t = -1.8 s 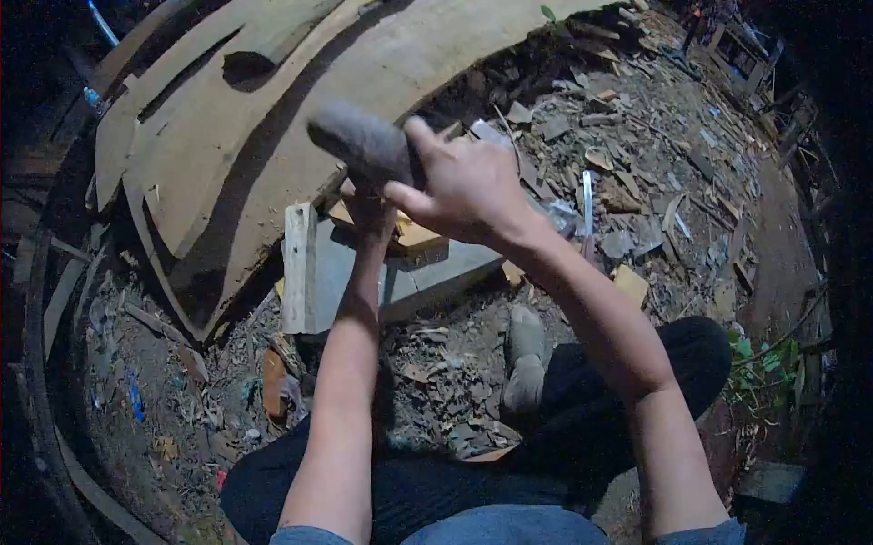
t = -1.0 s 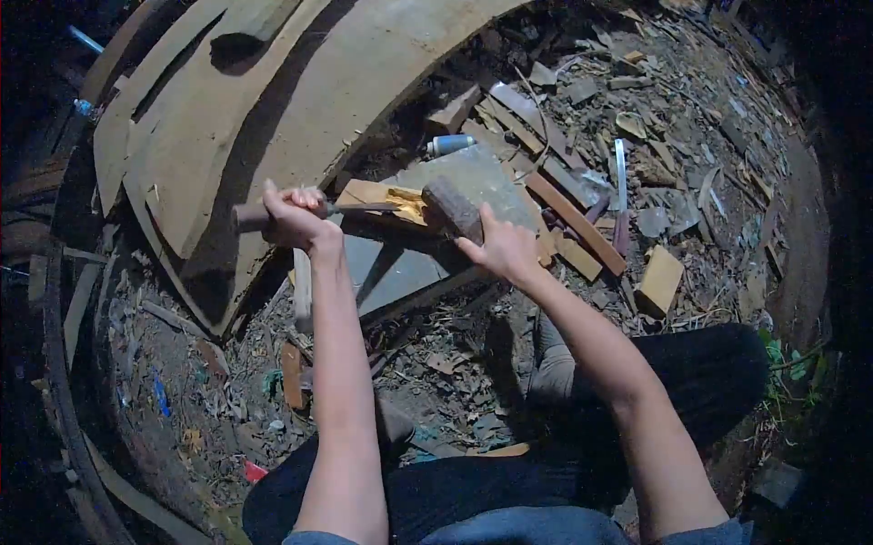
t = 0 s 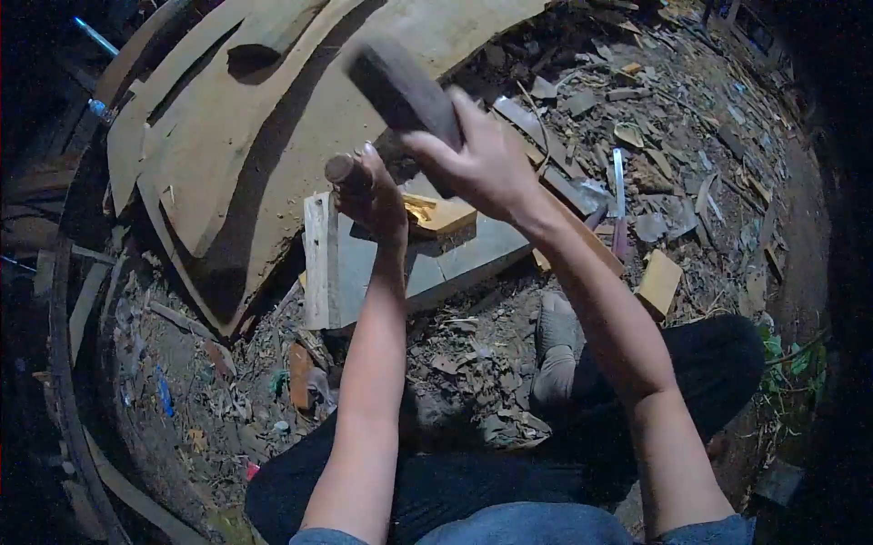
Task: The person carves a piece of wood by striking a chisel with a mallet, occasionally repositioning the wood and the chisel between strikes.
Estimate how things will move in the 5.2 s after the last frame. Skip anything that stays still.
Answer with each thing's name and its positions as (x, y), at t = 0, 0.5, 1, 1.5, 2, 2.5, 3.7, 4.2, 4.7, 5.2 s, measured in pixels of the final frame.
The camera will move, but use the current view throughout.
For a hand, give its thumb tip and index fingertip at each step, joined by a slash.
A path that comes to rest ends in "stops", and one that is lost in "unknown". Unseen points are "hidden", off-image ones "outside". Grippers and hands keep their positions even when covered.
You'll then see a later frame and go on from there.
dark wooden block mallet: (412, 109) (305, 187) (448, 198) (457, 215) (456, 214) (319, 156) (358, 114) (451, 194) (451, 221) (460, 216)
wooden-handled chisel: (357, 180) (334, 188) (309, 197) (336, 182) (347, 175) hidden (354, 187) (366, 194) (319, 204) (362, 164)
left hand: (369, 148)/(372, 163) (345, 186)/(349, 192) (307, 159)/(312, 179) (336, 142)/(346, 166) (351, 139)/(353, 158) (351, 168)/(352, 176) (370, 169)/(365, 172) (371, 157)/(372, 171) (295, 165)/(304, 186) (383, 148)/(375, 158)
right hand: (414, 147)/(444, 124) (346, 238)/(368, 171) (445, 220)/(469, 200) (462, 241)/(484, 213) (459, 234)/(481, 208) (351, 196)/(367, 136) (375, 180)/(409, 125) (450, 220)/(476, 195) (461, 254)/(482, 219) (460, 241)/(482, 216)

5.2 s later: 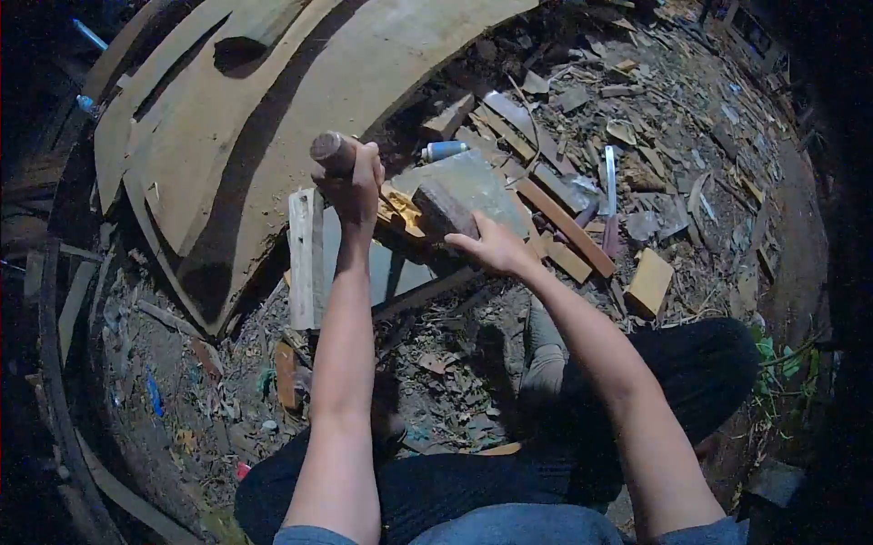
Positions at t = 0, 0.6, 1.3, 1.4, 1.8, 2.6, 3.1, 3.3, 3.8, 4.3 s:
dark wooden block mallet: (447, 213) (440, 177) (354, 171) (353, 155) (436, 169) (460, 210) (425, 107) (338, 114) (320, 130) (343, 142)
wooden-handled chisel: (346, 161) (350, 178) (329, 198) (327, 200) (317, 210) (329, 175) (360, 169) (352, 161) hidden hidden
left hand: (369, 144)/(360, 154) (373, 161)/(369, 169) (354, 155)/(355, 166) (348, 157)/(351, 168) (302, 175)/(313, 191) (331, 138)/(341, 159) (366, 136)/(357, 150) (369, 144)/(363, 151) (381, 146)/(371, 150) (399, 155)/(388, 155)
right hand: (447, 239)/(471, 213) (433, 200)/(454, 195) (378, 205)/(406, 128) (390, 203)/(412, 139) (428, 199)/(458, 176) (465, 240)/(490, 209) (425, 142)/(449, 121) (377, 159)/(396, 89) (368, 189)/(386, 120) (378, 187)/(395, 120)

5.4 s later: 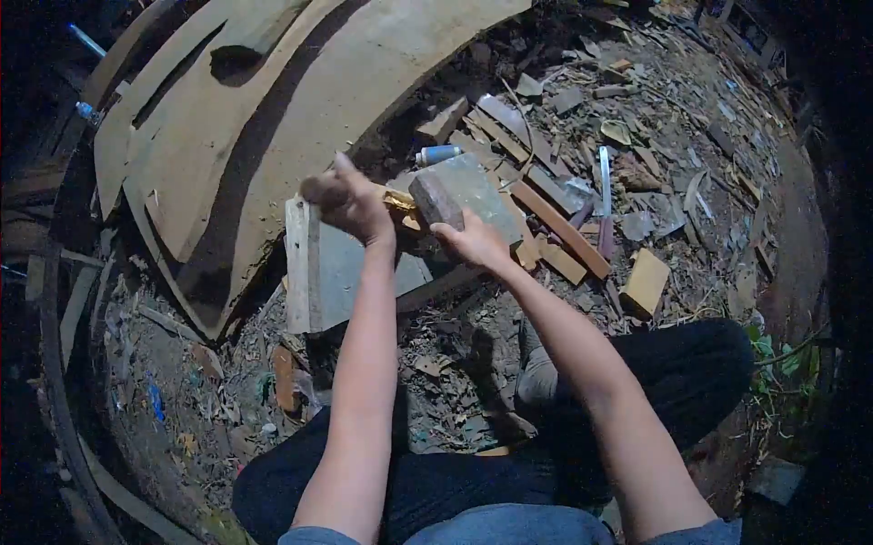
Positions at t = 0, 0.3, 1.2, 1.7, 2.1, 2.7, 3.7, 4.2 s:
dark wooden block mallet: (438, 206) (437, 206) (437, 208) (436, 209) (398, 131) (316, 152) (440, 222) (441, 222)
wooden-handled chisel: (344, 195) (307, 222) (334, 161) (332, 174) (337, 162) hidden (310, 191) (318, 178)
left hand: (334, 159)/(341, 174) (271, 198)/(296, 214) (352, 132)/(350, 156) (336, 137)/(343, 159) (351, 140)/(351, 153) (368, 164)/(358, 164) (301, 152)/(303, 171) (325, 144)/(327, 163)
right hand: (433, 227)/(459, 215) (431, 228)/(459, 212) (433, 232)/(462, 215) (432, 233)/(462, 217) (387, 153)/(415, 147) (342, 188)/(369, 135) (440, 249)/(470, 227) (440, 246)/(469, 224)

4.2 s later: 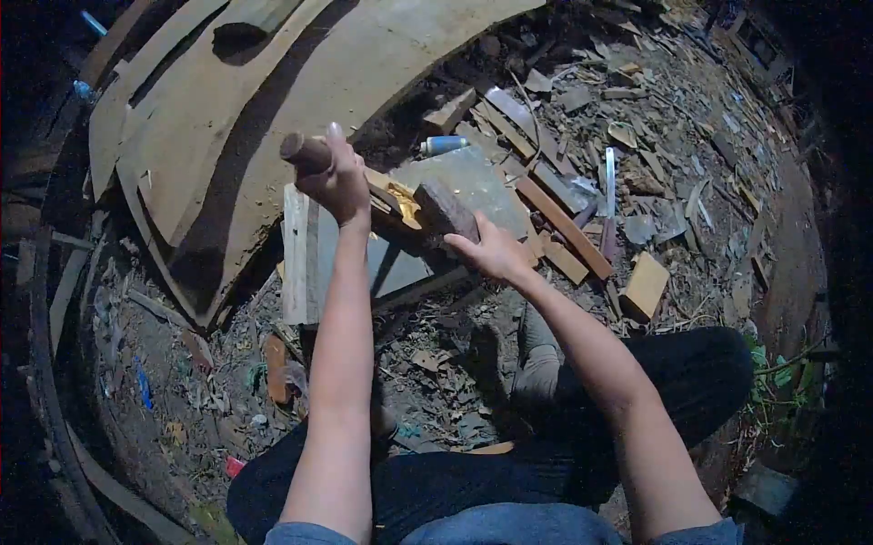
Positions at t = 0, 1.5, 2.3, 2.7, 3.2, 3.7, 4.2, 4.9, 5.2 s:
dark wooden block mallet: (447, 214) (433, 153) (458, 215) (457, 188) (308, 75) (370, 126) (439, 219) (441, 221) (421, 134)
wooden-handled chisel: (325, 162) (327, 183) (318, 169) (335, 133) (349, 144) (332, 159) (298, 179) (326, 154) (333, 140)
left hand: (334, 126)/(336, 147) (326, 148)/(330, 168) (318, 128)/(317, 146) (352, 110)/(351, 128) (383, 128)/(369, 130) (353, 146)/(341, 148) (285, 138)/(293, 163) (335, 125)/(339, 143) (343, 116)/(340, 133)
right hand: (446, 239)/(475, 218) (421, 178)/(444, 170) (455, 235)/(477, 223) (446, 207)/(461, 202) (331, 127)/(374, 80) (385, 169)/(424, 128) (444, 251)/(471, 227) (444, 253)/(472, 225) (413, 162)/(437, 152)

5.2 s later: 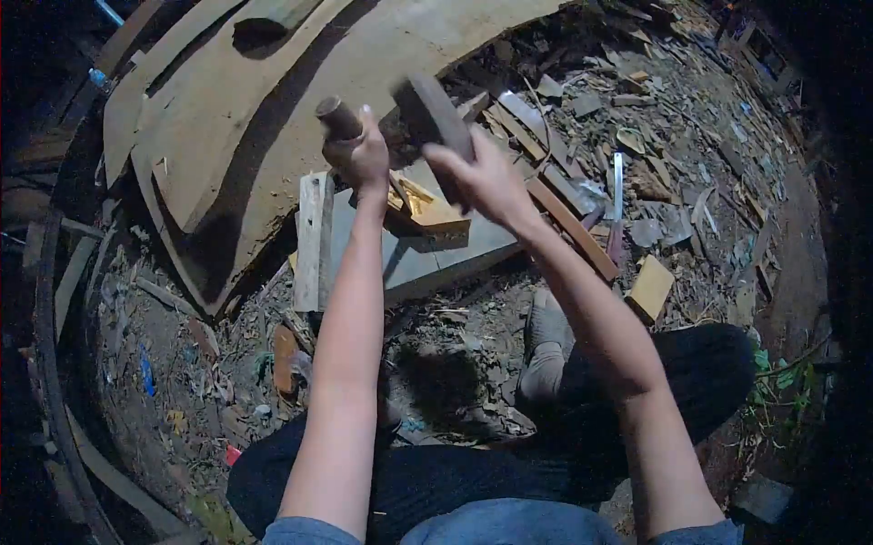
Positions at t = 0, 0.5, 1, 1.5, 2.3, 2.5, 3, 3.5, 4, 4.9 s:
dark wooden block mallet: (438, 129) (324, 44) (418, 110) (458, 207) stops
wooden-handled chisel: (352, 134) (358, 132) (349, 159) (340, 157) (320, 157) (338, 143) (355, 130) (349, 150) (374, 139) (376, 136)
left hand: (363, 111)/(359, 127) (370, 118)/(361, 124) (359, 133)/(359, 140) (345, 120)/(347, 143) (313, 112)/(320, 136) (342, 117)/(336, 130) (382, 120)/(361, 119) (360, 116)/(363, 133) (387, 109)/(384, 123) (394, 108)/(389, 126)
right hand: (431, 154)/(452, 148) (344, 108)/(383, 63) (410, 140)/(443, 123) (457, 230)/(483, 221) stops

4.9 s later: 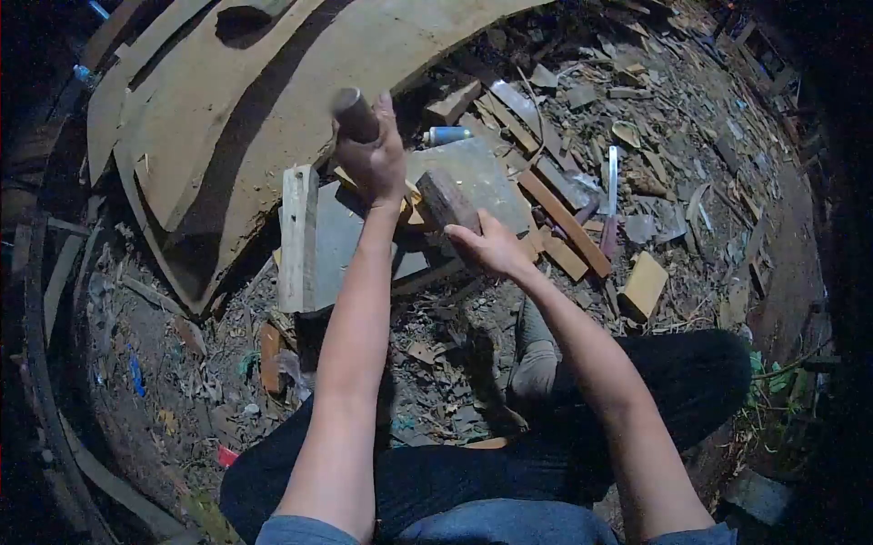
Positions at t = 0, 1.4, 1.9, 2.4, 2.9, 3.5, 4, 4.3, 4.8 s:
dark wooden block mallet: (449, 204) (434, 78) (394, 17) (441, 88) (416, 94) (449, 207) stops
wooden-handled chisel: (362, 128) (399, 119) (414, 128) (419, 145) (369, 155) (314, 170) (347, 148) (352, 145) (369, 139)
left hand: (381, 99)/(375, 117) (416, 101)/(400, 97) (440, 122)/(419, 106) (445, 119)/(421, 96) (445, 127)/(431, 106) (294, 124)/(309, 160) (361, 107)/(350, 123) (371, 107)/(363, 129) (387, 112)/(379, 125)
right hand: (448, 228)/(472, 218) (449, 109)/(494, 80) (412, 92)/(464, 42) (459, 135)/(494, 86) (443, 147)/(484, 94) (447, 231)/(476, 218) (448, 231)/(474, 218) (449, 232)/(475, 218) (450, 225)/(471, 213)

